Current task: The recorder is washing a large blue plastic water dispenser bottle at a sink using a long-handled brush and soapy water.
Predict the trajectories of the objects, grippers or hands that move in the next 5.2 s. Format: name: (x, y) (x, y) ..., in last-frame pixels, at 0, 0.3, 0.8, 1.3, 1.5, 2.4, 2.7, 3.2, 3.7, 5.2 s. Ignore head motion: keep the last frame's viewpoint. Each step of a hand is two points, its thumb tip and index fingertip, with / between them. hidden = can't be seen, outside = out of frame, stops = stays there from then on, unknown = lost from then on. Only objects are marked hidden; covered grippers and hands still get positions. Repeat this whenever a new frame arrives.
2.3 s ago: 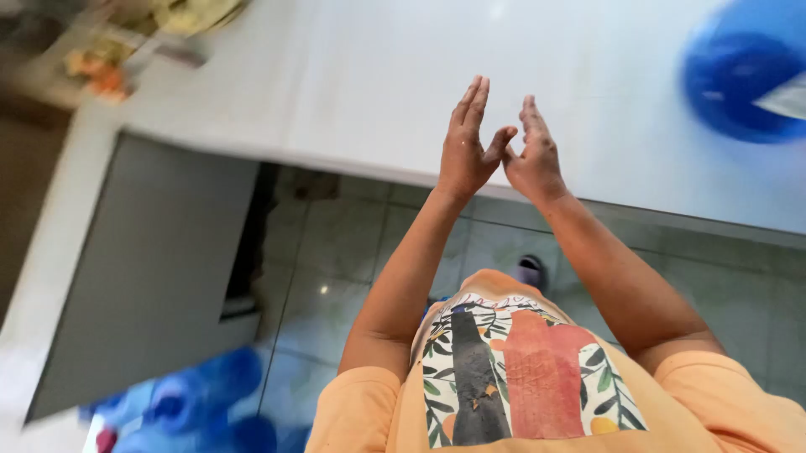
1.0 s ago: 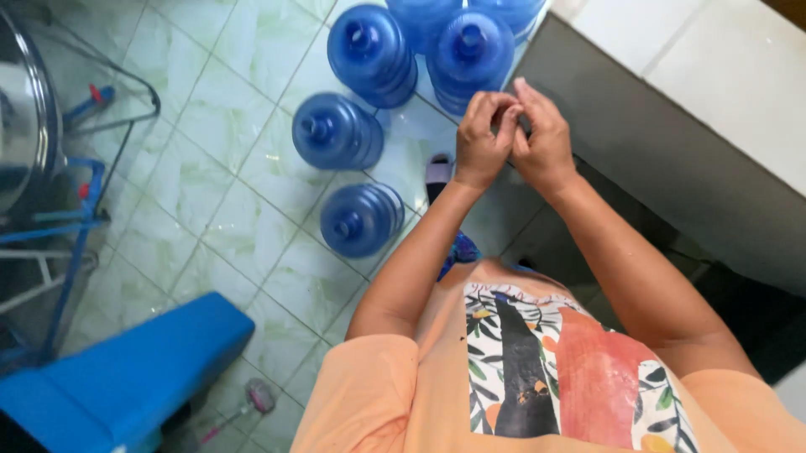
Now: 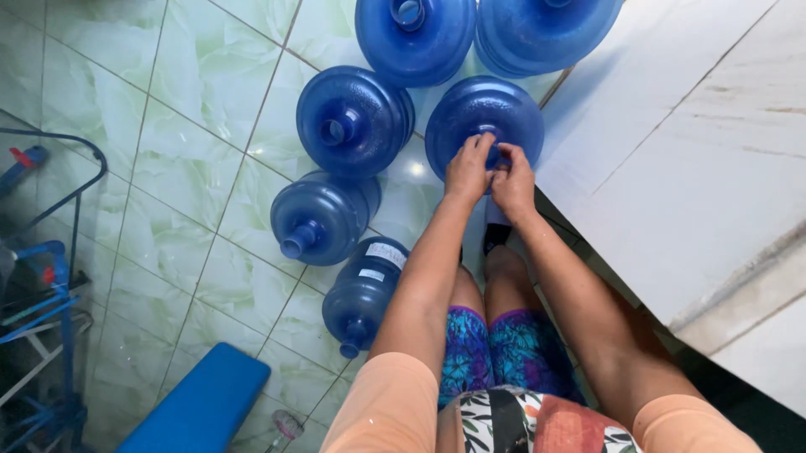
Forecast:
large blue water bottle: (485, 128) (464, 163) (384, 116) (394, 84) (406, 73) (441, 95) (417, 108) (418, 116) (414, 123) (418, 114)
steel wool scrubber: hidden hidden hidden hidden outside outside outside (391, 62) (371, 74) (386, 77)
left hand: (493, 171)/(492, 138) (473, 181)/(463, 150) (491, 82)/(448, 30) (409, 28)/(372, 14) (412, 34)/(389, 24) (445, 65)/(436, 52) (400, 73)/(378, 79) (403, 85)/(387, 84) (376, 97)/(360, 102) (389, 88)/(373, 91)
right hand: (505, 167)/(502, 143) (482, 190)/(473, 160) (453, 114)/(463, 60) (406, 59)/(401, 26) (421, 42)/(418, 26) outside outside (396, 75)/(383, 68) (372, 82)/(363, 75) (384, 81)/(385, 80)

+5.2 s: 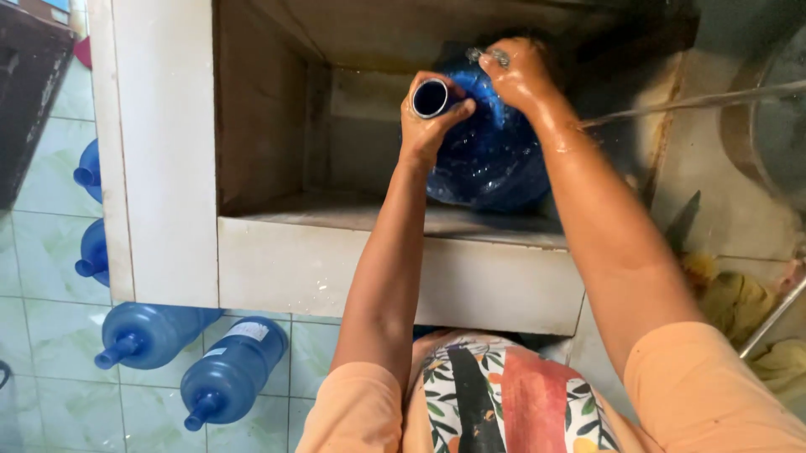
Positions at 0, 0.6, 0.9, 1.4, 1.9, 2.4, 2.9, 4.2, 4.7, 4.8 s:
large blue water bottle: (485, 138) (486, 137) (485, 146) (481, 144) (471, 134) (474, 145) (488, 128) (442, 146) (452, 150) (459, 154)
steel wool scrubber: (491, 58) (478, 83) (498, 64) (504, 65) (507, 82) (516, 81) (525, 70) (431, 114) (502, 128) (529, 130)
left hand: (475, 112)/(450, 91) (442, 73)/(444, 69) (459, 74)/(469, 74) (468, 67)/(437, 57) (438, 81)/(410, 77) (482, 90)/(453, 78) (480, 85)/(451, 72) (348, 103)/(324, 113) (354, 104)/(348, 121) (361, 110)/(362, 122)
right hand: (482, 61)/(487, 56) (480, 98)/(486, 80) (494, 95)/(492, 79) (510, 78)/(506, 68) (500, 109)/(511, 83) (504, 112)/(501, 105) (508, 102)/(507, 96) (436, 153)/(425, 128) (484, 129)/(483, 114) (492, 112)/(493, 105)

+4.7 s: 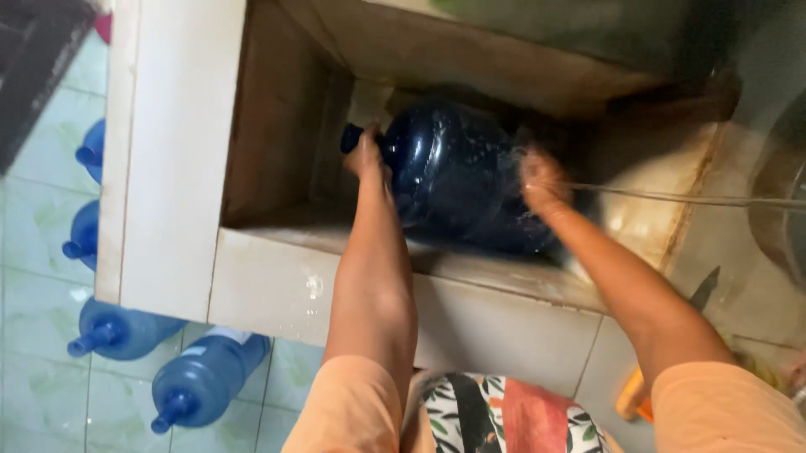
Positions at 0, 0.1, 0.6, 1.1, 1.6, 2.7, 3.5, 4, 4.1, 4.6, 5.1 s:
large blue water bottle: (463, 176) (470, 181) (463, 176) (468, 180) (483, 183) (649, 229) (593, 223) (477, 171) (463, 171) (453, 177) (451, 164)
steel wool scrubber: (519, 164) (545, 167) (539, 158) (454, 110) (456, 136) outside outside (491, 108) (493, 89) (438, 110) (451, 117)
left hand: (372, 118)/(362, 133) (377, 125)/(376, 136) (379, 125)/(382, 123) (386, 121)/(370, 122) (393, 119)/(386, 121) (719, 235)/(713, 207) (601, 183)/(588, 159) (407, 107)/(386, 99) (397, 116)/(379, 106) (380, 105)/(370, 103) (386, 99)/(370, 92)
right hand: (501, 162)/(501, 147) (510, 146)/(512, 138) (532, 147)/(531, 146) (442, 124)/(444, 109) (451, 161)/(452, 153) outside outside (476, 141)/(489, 117) (472, 106)/(480, 109) (437, 113)/(445, 106) (454, 133)/(451, 121)

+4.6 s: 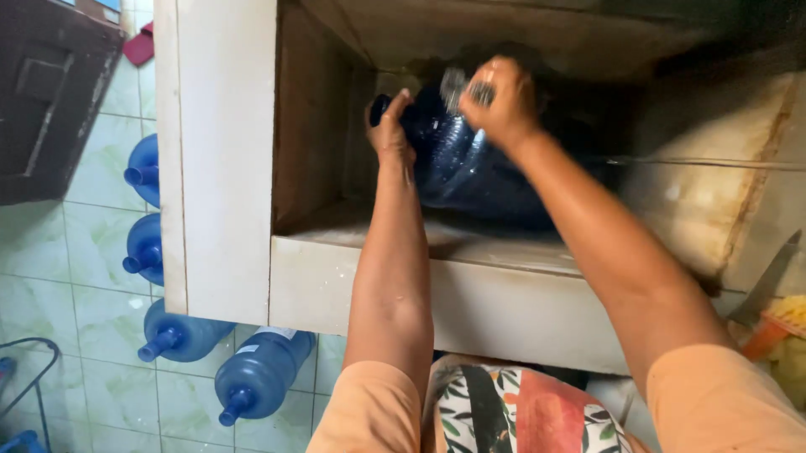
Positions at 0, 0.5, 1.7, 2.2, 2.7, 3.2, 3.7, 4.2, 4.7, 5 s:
large blue water bottle: (485, 157) (482, 144) (480, 140) (472, 159) (471, 158) (461, 151) (489, 157) (489, 150) (477, 153) (484, 159)
steel wool scrubber: (466, 91) (481, 96) (508, 69) (542, 106) (469, 82) (470, 72) (544, 118) (587, 119) (560, 111) (519, 96)
left hand: (405, 92)/(394, 92) (411, 86)/(394, 81) (390, 99)/(395, 92) (357, 119)/(360, 124) (361, 112)/(365, 111) (362, 106)/(366, 103) (374, 99)/(394, 98) (374, 91)/(382, 95) (361, 97)/(371, 101) (374, 108)/(380, 112)
right hand: (465, 94)/(472, 85) (485, 113)/(481, 101) (491, 64)/(501, 65) (522, 117)/(543, 109) (447, 77)/(457, 79) (454, 68)/(464, 67) (531, 119)/(538, 118) (578, 121)/(585, 114) (546, 111)/(549, 107) (505, 91)/(508, 95)

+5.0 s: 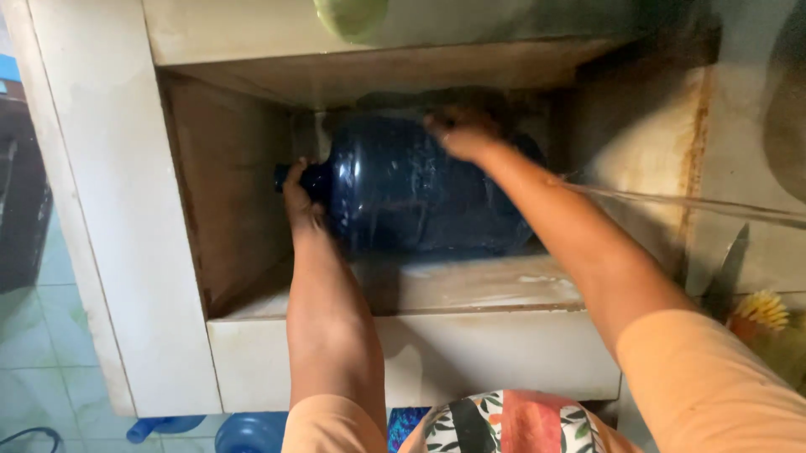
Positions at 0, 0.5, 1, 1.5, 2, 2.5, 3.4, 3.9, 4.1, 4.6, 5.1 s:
large blue water bottle: (426, 186) (439, 177) (438, 182) (421, 190) (431, 195) (437, 194) (419, 172) (417, 176) (417, 181) (417, 182) (439, 150)
steel wool scrubber: (443, 121) (426, 119) (511, 165) (392, 139) (457, 156) (514, 138) (517, 147) (517, 143) (518, 139) (509, 157) (460, 138)
left hand: (302, 158)/(311, 159) (323, 147)/(325, 147) (322, 155)/(324, 161) (300, 171)/(303, 168) (310, 169)/(313, 176) (319, 175)/(329, 177) (292, 138)/(291, 147) (294, 158)/(301, 161) (298, 162)/(307, 154) (288, 157)/(299, 163) (334, 110)/(321, 117)
right hand: (427, 120)/(435, 120) (413, 120)/(426, 112) (512, 161)/(521, 141) (373, 153)/(387, 135) (435, 167)/(450, 144) (504, 144)/(513, 127) (501, 183)/(505, 161) (499, 163)/(506, 146) (506, 150)/(513, 140) (498, 187)/(495, 164) (440, 160)/(451, 131)

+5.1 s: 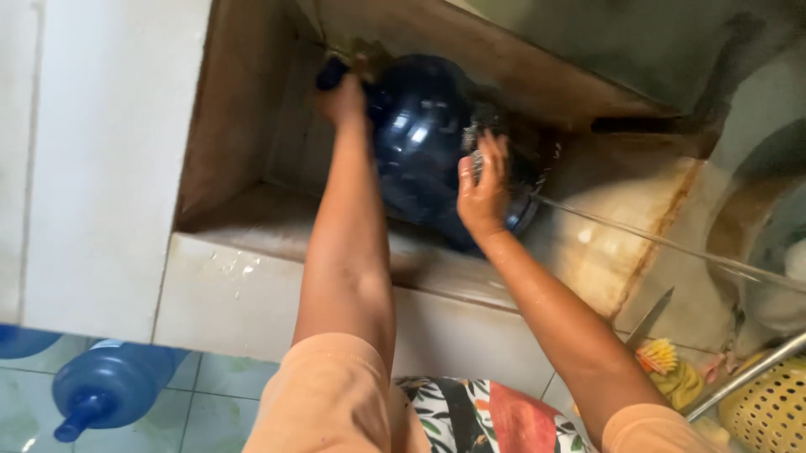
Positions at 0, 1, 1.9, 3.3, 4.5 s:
large blue water bottle: (441, 148) (530, 234) (563, 226) (568, 260) (497, 217)
steel wool scrubber: (479, 146) (591, 193) outside outside outside
long-handled bottle brush with white head: (749, 375) (749, 375) (749, 375) (734, 399) (732, 406)
left hand: (356, 69)/(337, 69) (559, 162)/(552, 164) (627, 158)/(620, 170) (622, 261)/(613, 225) (613, 268)/(645, 216)
right hand: (464, 159)/(481, 136) (589, 195)/(571, 180) outside outside/(794, 440) outside

